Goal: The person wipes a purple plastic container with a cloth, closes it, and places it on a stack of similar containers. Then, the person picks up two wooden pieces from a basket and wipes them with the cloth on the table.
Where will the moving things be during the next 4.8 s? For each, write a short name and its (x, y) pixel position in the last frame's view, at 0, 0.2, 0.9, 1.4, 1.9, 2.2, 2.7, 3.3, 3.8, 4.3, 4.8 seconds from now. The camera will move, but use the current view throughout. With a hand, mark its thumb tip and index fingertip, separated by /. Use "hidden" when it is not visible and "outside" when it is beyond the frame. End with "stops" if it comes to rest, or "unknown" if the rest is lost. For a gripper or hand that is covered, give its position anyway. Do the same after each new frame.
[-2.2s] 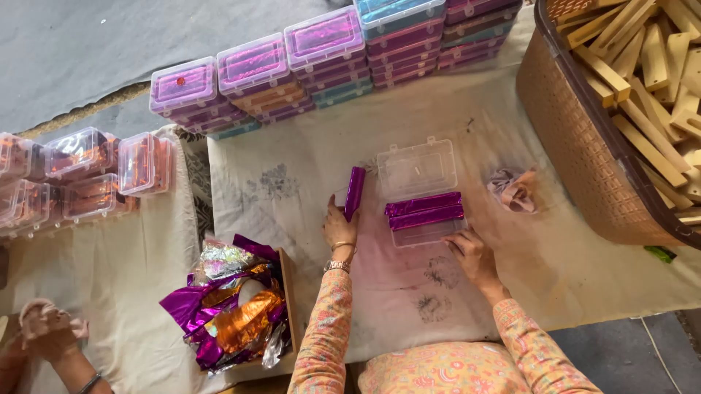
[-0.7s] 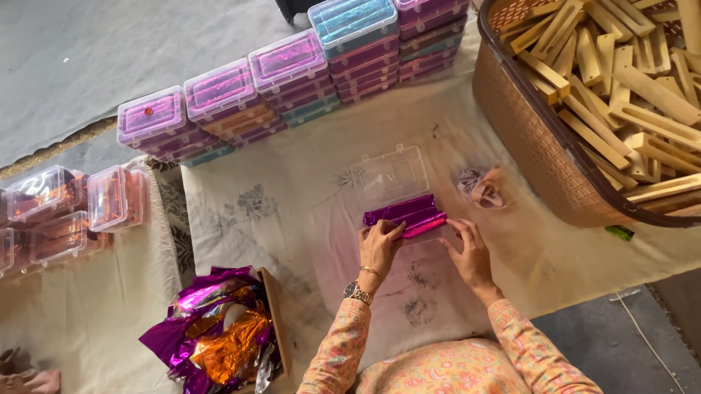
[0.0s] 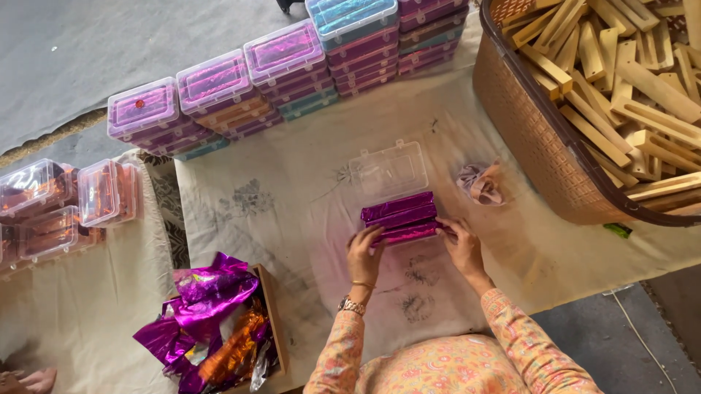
left hand: (386, 240)/(381, 227) (369, 240)/(364, 234) (373, 239)/(362, 226) (366, 236)/(361, 224) (371, 223)/(368, 214) (369, 215)/(367, 215) (366, 216)/(351, 205) (367, 214)/(365, 213) (366, 219)/(350, 203) (369, 217)/(361, 203) (360, 217)/(362, 213)
right hand: (438, 230)/(438, 217) (439, 228)/(441, 215) (438, 223)/(442, 216) (445, 217)/(446, 207) (438, 212)/(435, 195) (437, 212)/(433, 198) (433, 201)/(436, 195) (430, 195)/(435, 196) (434, 198)/(438, 189) (434, 199)/(436, 190) (440, 194)/(438, 187)

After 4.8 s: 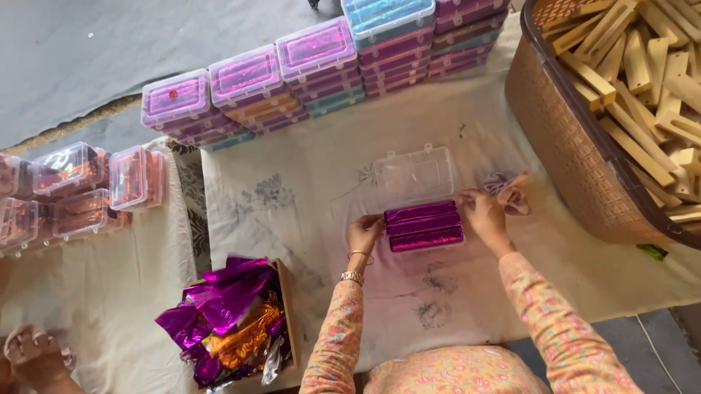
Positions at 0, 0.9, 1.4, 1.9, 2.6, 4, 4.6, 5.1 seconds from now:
left hand: (379, 219)/(381, 215) (388, 217)/(373, 202) (377, 218)/(369, 201) (386, 213)/(372, 198) (384, 219)/(365, 193) (389, 229)/(374, 208) (392, 235)/(378, 215) (390, 233)/(386, 230)
right hand: (462, 201)/(460, 193) (423, 225)/(416, 212) stops

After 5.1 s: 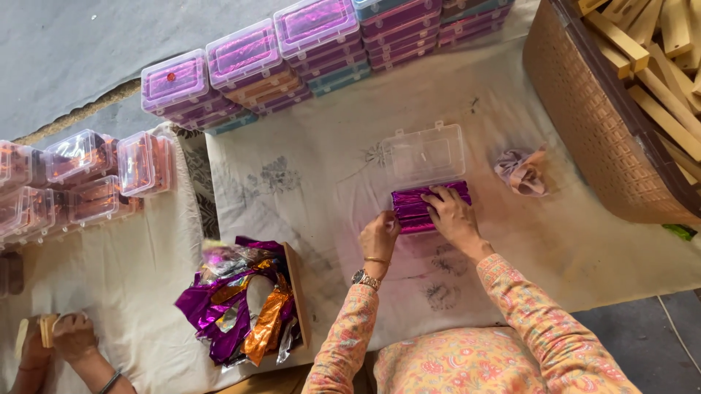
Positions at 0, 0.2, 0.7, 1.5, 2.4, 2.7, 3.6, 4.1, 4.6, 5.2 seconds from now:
pale pink cloth: (522, 172) (522, 172) (522, 172) (522, 172) (522, 172) (522, 172) (511, 164) (427, 218) (404, 216) (431, 224)
left hand: (397, 218)/(393, 214) (398, 218)/(395, 214) (396, 211)/(395, 209) (376, 226)/(374, 214) (403, 223)/(389, 207) (402, 222)/(393, 207) (421, 235)/(392, 205) (420, 236)/(393, 205) (409, 234)/(395, 208) (420, 236)/(387, 206)
right hand: (430, 208)/(424, 195) (430, 208)/(425, 195) (431, 208)/(425, 195) (473, 180)/(478, 163) (464, 199)/(464, 188) (458, 197)/(444, 181) (503, 171)/(505, 156) (423, 235)/(414, 215) (397, 255)/(400, 216) (438, 240)/(425, 229)

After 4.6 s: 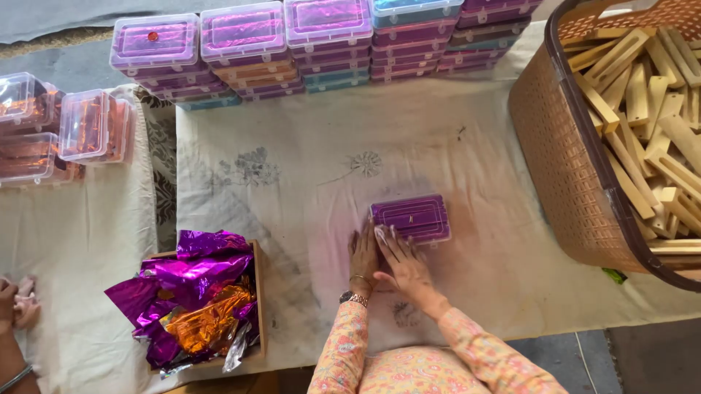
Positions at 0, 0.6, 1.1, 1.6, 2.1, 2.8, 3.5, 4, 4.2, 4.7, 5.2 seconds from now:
pale pink cloth: (384, 232) (407, 243) (433, 212) stops
left hand: (382, 248)/(374, 222) (394, 252)/(367, 219) (403, 227)/(395, 218) (410, 215)/(405, 214) (377, 239)/(370, 241) (283, 273)/(264, 257) (235, 287)/(209, 288) (236, 289)/(210, 288) (237, 289)/(216, 291) (214, 293)/(202, 281) (265, 269)/(256, 278)
right hand: (373, 271)/(382, 232) (413, 260)/(402, 247) (435, 228)/(428, 217) stops

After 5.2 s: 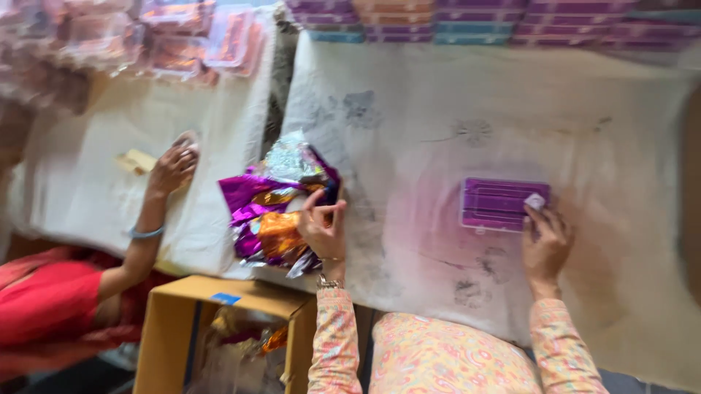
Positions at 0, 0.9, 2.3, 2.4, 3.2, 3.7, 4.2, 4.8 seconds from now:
pale pink cloth: (535, 202) (506, 182) (509, 204) (527, 190) (468, 190) (505, 180) (526, 186) (474, 207)
left hand: (345, 203)/(334, 209) (473, 233)/(453, 190) (471, 234)/(452, 190) (474, 234)/(454, 189) (464, 227)/(455, 192) (476, 233)/(453, 190) stops
right hand: (527, 219)/(527, 206) (465, 214)/(502, 180) (473, 248)/(506, 207) (482, 225)/(521, 189) (438, 233)/(470, 191) (465, 214)/(503, 177) (485, 222)/(520, 183) (447, 255)/(474, 210)

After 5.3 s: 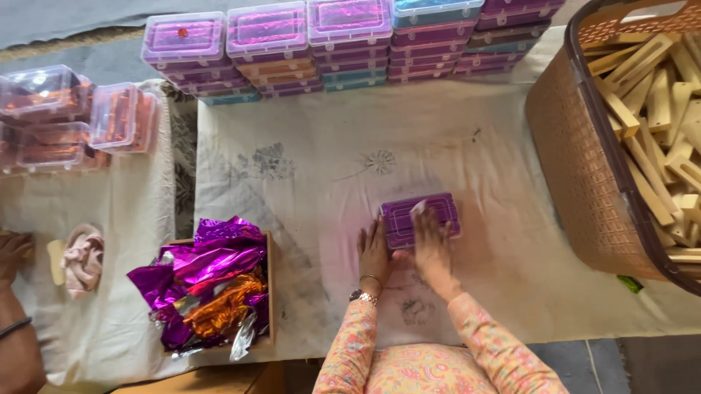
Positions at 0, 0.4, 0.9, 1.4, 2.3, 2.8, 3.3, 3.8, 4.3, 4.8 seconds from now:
pale pink cloth: (421, 209) (442, 212) (432, 203) (397, 227) (444, 197) (449, 202) (443, 191) (432, 216) (392, 220) (383, 212)
right hand: (393, 255)/(418, 211) (418, 254)/(440, 211) (406, 246)/(429, 204) (383, 282)/(396, 229) (412, 236)/(440, 197) (418, 240)/(447, 202) (411, 232)/(438, 192) (410, 266)/(429, 219) (376, 275)/(391, 225) (365, 262)/(383, 218)

